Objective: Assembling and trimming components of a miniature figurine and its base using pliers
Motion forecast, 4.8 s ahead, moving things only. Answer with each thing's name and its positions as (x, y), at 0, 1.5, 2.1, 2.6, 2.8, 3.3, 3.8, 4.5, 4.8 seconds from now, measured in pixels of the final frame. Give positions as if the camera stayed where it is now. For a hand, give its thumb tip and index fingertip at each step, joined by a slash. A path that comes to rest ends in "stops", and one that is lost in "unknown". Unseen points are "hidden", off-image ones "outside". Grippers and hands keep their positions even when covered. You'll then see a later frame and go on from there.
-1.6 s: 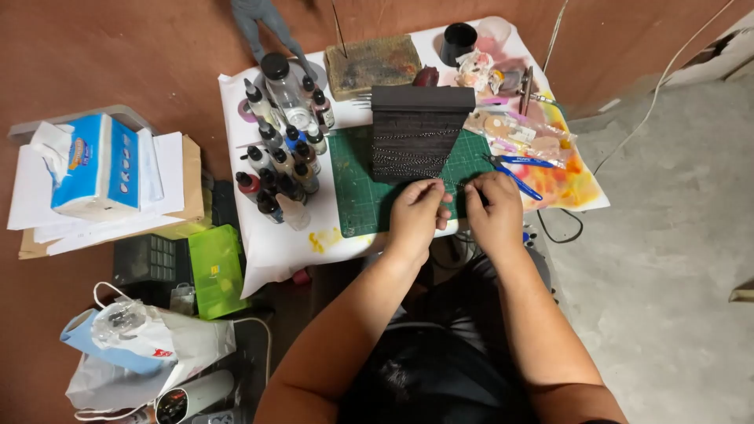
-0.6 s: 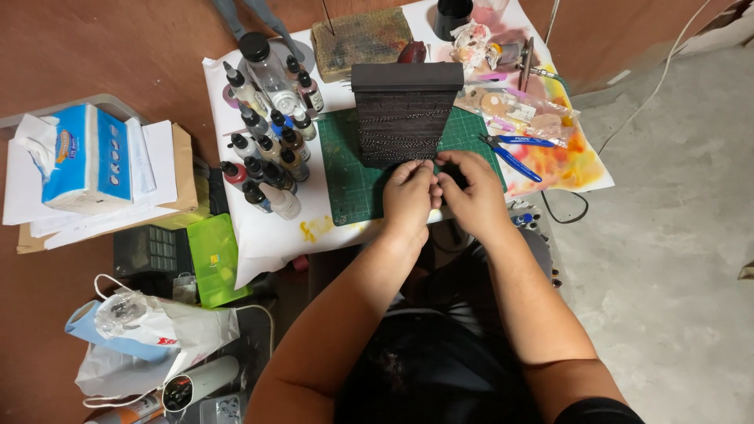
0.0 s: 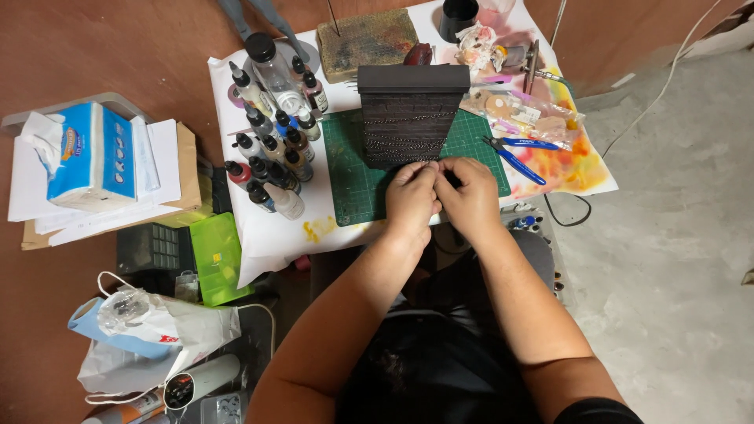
dark figurine with black wall base: (410, 112) (423, 116) (423, 113) (428, 111) (432, 109) (457, 119) (456, 118) (435, 111) (435, 111)
thin metal chain: (438, 166) (434, 162) (441, 161) (438, 161) (442, 160) hidden hidden (456, 171) (457, 172)
left hand: (435, 166)/(436, 168) (391, 173)/(378, 160) (392, 173)/(381, 161) (396, 174)/(383, 161) (401, 173)/(387, 159) (422, 175)/(408, 161) (411, 165)/(402, 155) (443, 166)/(450, 167) (445, 166)/(451, 167)
right hand: (435, 170)/(435, 169) (470, 155)/(472, 153) (482, 159)/(480, 159) (478, 159)/(475, 158) (478, 159)/(476, 158) (483, 162)/(484, 161) (481, 164)/(481, 166) (467, 171)/(468, 172) (467, 170)/(467, 169)

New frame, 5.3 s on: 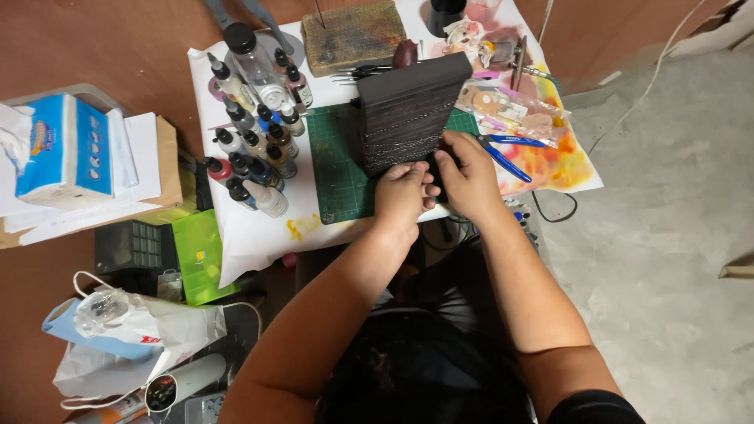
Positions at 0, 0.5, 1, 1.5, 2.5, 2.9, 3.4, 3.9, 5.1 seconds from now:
blue-handled pliers: (504, 150) (504, 150) (493, 147) (483, 162) (459, 179) (457, 179) (453, 180) (457, 181) (472, 181)
right hand: (441, 153)/(436, 139) (503, 164)/(515, 136) (496, 166)/(509, 136) (483, 178)/(487, 152) (460, 192)/(466, 173) (462, 194)/(469, 170) (457, 195)/(470, 166) (461, 198)/(470, 170) (476, 195)/(474, 172)

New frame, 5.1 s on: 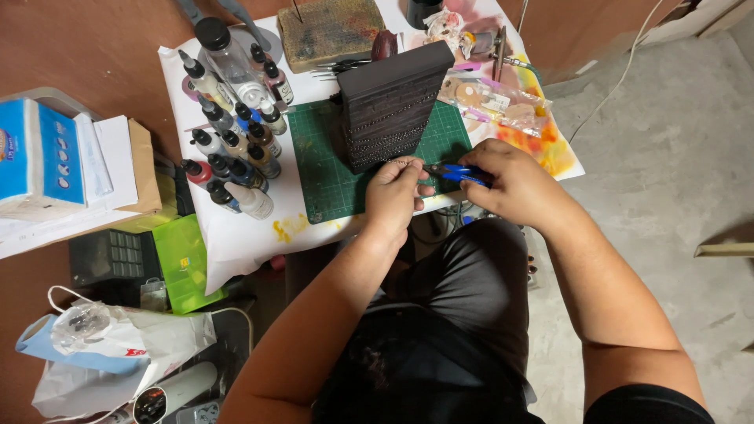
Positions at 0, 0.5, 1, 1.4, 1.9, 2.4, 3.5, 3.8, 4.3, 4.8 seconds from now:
blue-handled pliers: (459, 173) (463, 173) (455, 176) (454, 177) (459, 173) (441, 163) (435, 165) (434, 165) (439, 165) (440, 171)
left hand: (416, 164)/(422, 165) (415, 164)/(423, 163) (414, 164)/(422, 164) (414, 165)/(421, 164) (415, 165)/(422, 165) (417, 168)/(422, 166) (419, 165)/(426, 161) (419, 166)/(426, 163) (419, 166)/(423, 164) (407, 193)/(404, 182)
right hand: (464, 187)/(461, 164) (465, 191)/(466, 164) (455, 190)/(459, 161) (455, 189)/(460, 161) (462, 187)/(465, 163) (449, 179)/(446, 157) (442, 178)/(441, 166) (444, 174)/(441, 166) (447, 180)/(447, 160) (439, 181)/(441, 165)

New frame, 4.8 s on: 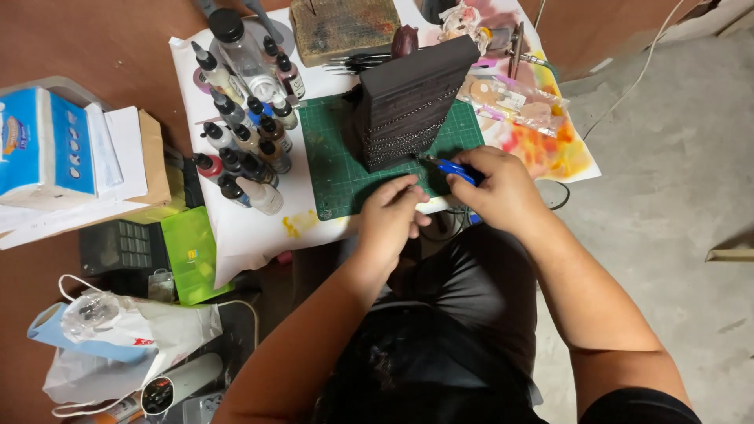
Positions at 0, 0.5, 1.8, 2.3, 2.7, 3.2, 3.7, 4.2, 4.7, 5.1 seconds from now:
left hand: (418, 192)/(416, 180) (405, 151)/(353, 107) (393, 149)/(361, 116) stops

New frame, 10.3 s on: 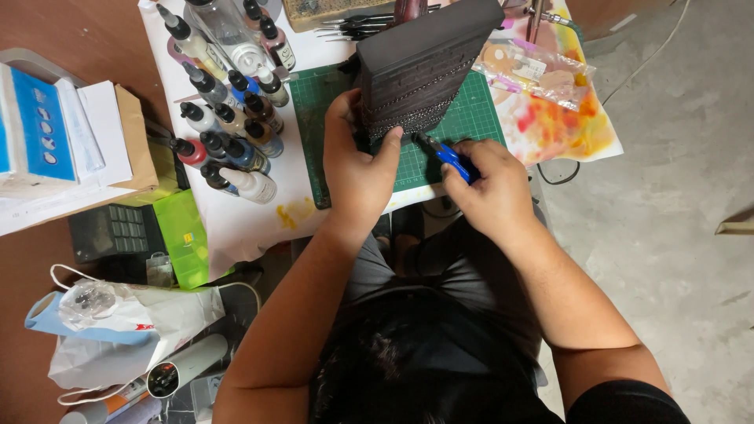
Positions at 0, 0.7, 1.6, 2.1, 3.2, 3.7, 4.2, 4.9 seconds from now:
left hand: (396, 128)/(355, 90) (395, 127)/(356, 93) (396, 132)/(357, 96) (411, 158)/(403, 135) (424, 150)/(423, 129) (416, 144)/(420, 128) stops
right hand: (447, 167)/(454, 151) (436, 168)/(454, 150) stops

